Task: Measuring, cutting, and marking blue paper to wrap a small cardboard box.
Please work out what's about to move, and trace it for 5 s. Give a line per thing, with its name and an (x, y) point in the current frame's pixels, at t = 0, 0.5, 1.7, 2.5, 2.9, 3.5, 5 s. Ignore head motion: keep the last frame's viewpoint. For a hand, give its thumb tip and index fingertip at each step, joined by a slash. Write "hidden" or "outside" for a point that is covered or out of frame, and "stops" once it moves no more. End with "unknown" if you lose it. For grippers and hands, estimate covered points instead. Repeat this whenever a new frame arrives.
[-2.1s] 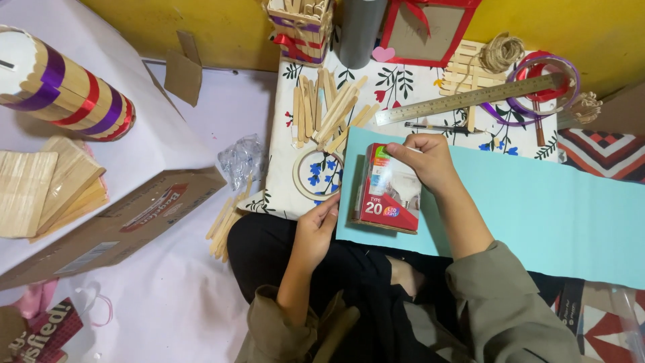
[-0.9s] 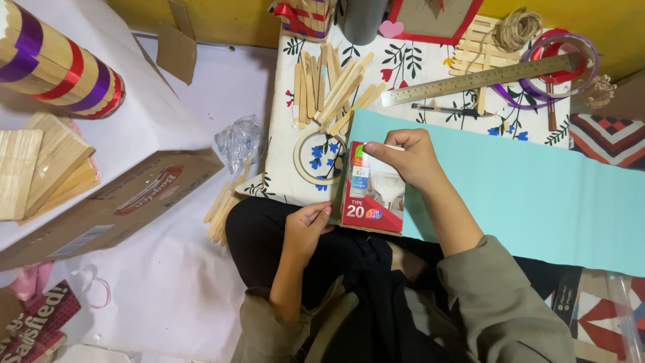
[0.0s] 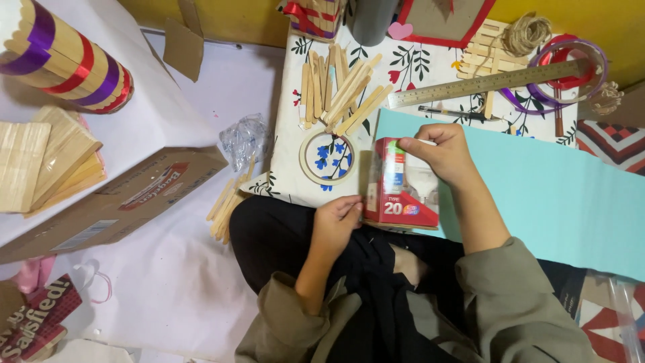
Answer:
red and white light bulb box: (403, 185) (420, 175) (416, 181) (415, 181) (412, 182) (414, 185) (419, 184)
long light blue paper sheet: (524, 199) (526, 187) (532, 190) (549, 210) stops
left hand: (360, 205)/(362, 197) (364, 214)/(367, 196) (366, 214)/(367, 202) (370, 215)/(371, 203) (370, 215)/(371, 202) (369, 222)/(371, 205) (434, 248)/(443, 183)
right hand: (401, 140)/(418, 155) (441, 131)/(449, 148) (428, 137)/(439, 153) (431, 127)/(430, 147) (464, 118)/(426, 134) (494, 127)/(448, 129) (481, 123)/(486, 117)

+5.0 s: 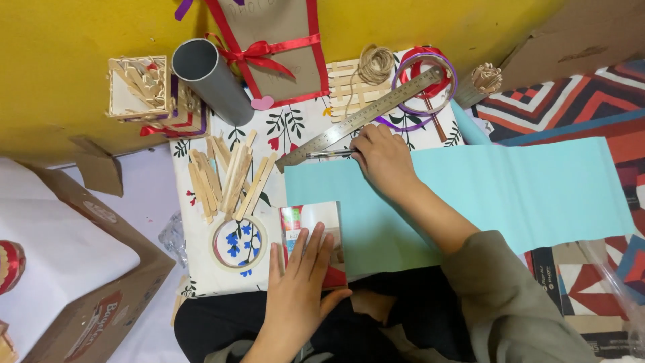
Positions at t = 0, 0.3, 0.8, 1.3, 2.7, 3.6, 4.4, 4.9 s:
black ballpoint pen: (338, 153) (343, 136) (347, 155) (411, 140) (396, 159) stops
left hand: (351, 295)/(328, 236) (351, 296)/(329, 238) (355, 295)/(331, 239) (355, 294)/(337, 241) (329, 284)/(342, 244) (330, 289)/(343, 245) stops
right hand: (354, 155)/(355, 148) (360, 145)/(360, 140) (325, 170)/(325, 165) (419, 102)/(410, 94) (370, 145)/(356, 165) (372, 144)/(355, 163) (366, 146)/(359, 168) (367, 146)/(359, 168)

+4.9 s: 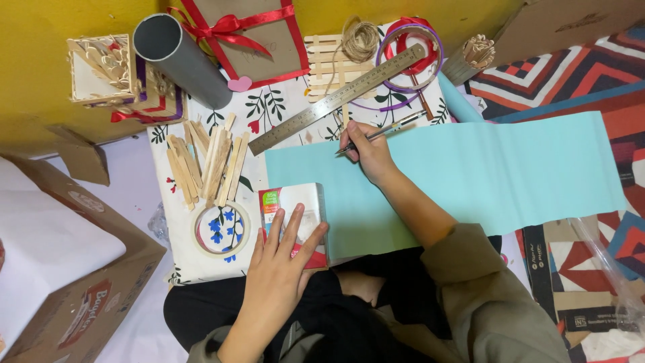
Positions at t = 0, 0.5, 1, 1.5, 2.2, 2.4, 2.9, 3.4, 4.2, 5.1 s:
red and white light bulb box: (293, 225) (294, 224) (297, 226) (297, 226) (311, 239) (312, 238) (418, 249) (525, 284) (558, 225) (570, 209)
long light blue paper sheet: (448, 182) (448, 182) (448, 182) (449, 179) (456, 174) (456, 172) (450, 150) (402, 179) (409, 181) (421, 157)
black ballpoint pen: (381, 133) (374, 138) (473, 202) (507, 283) (380, 202) (382, 204) (530, 283) outside (643, 324) (638, 308)
left hand: (312, 272)/(323, 223) (315, 269)/(324, 223) (301, 272)/(277, 226) (269, 160)/(277, 145) (293, 157)/(294, 140) (302, 162)/(297, 144) (315, 153)/(310, 149) (258, 219)/(255, 217) (260, 241)/(260, 236) (408, 119)/(380, 115)
right hand: (352, 122)/(344, 146) (340, 130)/(332, 132) (439, 168)/(442, 158) (510, 242)/(521, 250) (342, 204)/(363, 186) (347, 205)/(365, 189) (485, 246)/(512, 249) (609, 301)/(626, 310) (620, 267)/(636, 278) (615, 258)/(624, 272)

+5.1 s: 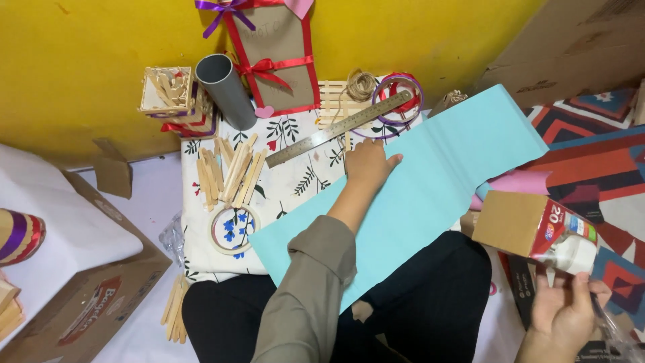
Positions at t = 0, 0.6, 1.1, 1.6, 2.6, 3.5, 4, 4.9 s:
red and white light bulb box: (535, 231) (611, 265) (561, 217) (534, 189) (370, 208) (366, 210) (366, 210) (368, 215)
long light blue paper sheet: (413, 197) (483, 184) (228, 147) (235, 176) (225, 178) (238, 191) (255, 226) (274, 229)
black ballpoint pen: (605, 321) hidden hidden hidden (417, 185) (436, 219) (428, 215) (453, 225)
left hand: (400, 156)/(378, 153) (450, 95)/(439, 98) (3, 256)/outside (239, 239)/(236, 231) (174, 218)/(205, 198) (179, 239)/(182, 245) (183, 274)/(146, 266) (371, 253)/(356, 205)
right hand: (580, 277)/(588, 287) outside/(637, 289) (599, 263)/(605, 258) (622, 223)/(602, 186) (391, 174)/(403, 165) (421, 212)/(440, 204) (421, 202)/(435, 198) (428, 214)/(448, 210)

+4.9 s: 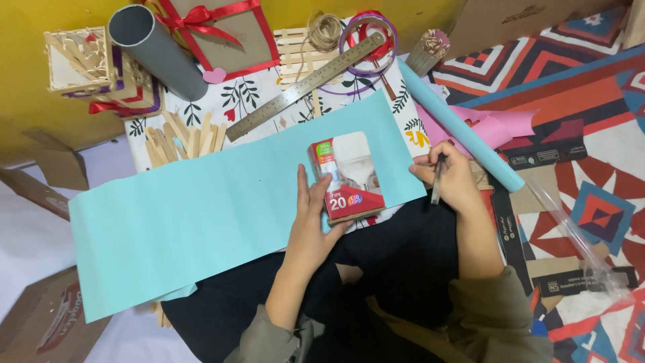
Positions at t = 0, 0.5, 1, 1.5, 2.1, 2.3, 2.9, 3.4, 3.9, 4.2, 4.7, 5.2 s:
red and white light bulb box: (347, 177) (381, 169) (389, 167) (390, 168) (395, 163) stops
black ballpoint pen: (438, 178) (436, 180) (438, 183) (441, 181) (451, 186) (445, 183) stops
left hand: (352, 222)/(330, 172) (389, 210)/(364, 165) (398, 205)/(375, 162) (404, 204)/(376, 162) (404, 201)/(382, 159) (388, 211)/(376, 159) (384, 208)/(366, 160) (384, 208)/(366, 161) (384, 209)/(366, 162) (374, 207)/(365, 162) (352, 191)/(359, 162) (401, 208)/(391, 169)
right hand: (411, 170)/(433, 163) (413, 171)/(433, 165) (422, 173)/(437, 166) (424, 170)/(436, 165) (416, 193)/(436, 158) (410, 182)/(429, 158) (409, 177)/(430, 153) stops

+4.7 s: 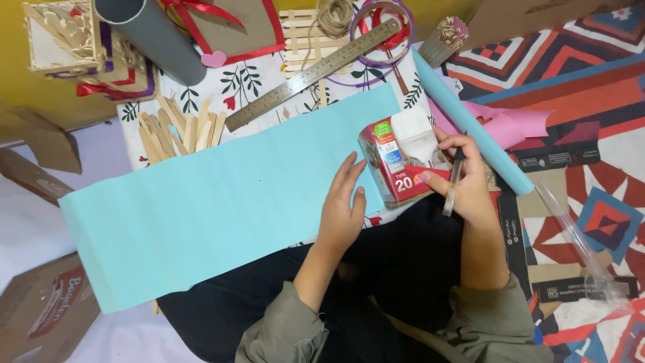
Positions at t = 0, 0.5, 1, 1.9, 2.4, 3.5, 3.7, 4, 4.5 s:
black ballpoint pen: (453, 182) (453, 182) (507, 100) (362, 84) (361, 88) (361, 92) (361, 88) (409, 46) (461, 105)
left hand: (358, 189)/(367, 158) (408, 209)/(401, 169) (402, 207)/(404, 167) (403, 198)/(398, 164) (401, 199)/(399, 163) (403, 200)/(399, 164) (403, 201)/(400, 165) (402, 203)/(402, 165) (392, 201)/(362, 152)
right hand: (418, 176)/(443, 150) (419, 177)/(441, 150) (522, 84)/(473, 98) (354, 125)/(352, 128) (355, 126)/(352, 130) (354, 129)/(353, 132) (355, 124)/(352, 128) (366, 79)/(358, 89) (417, 124)/(416, 104)

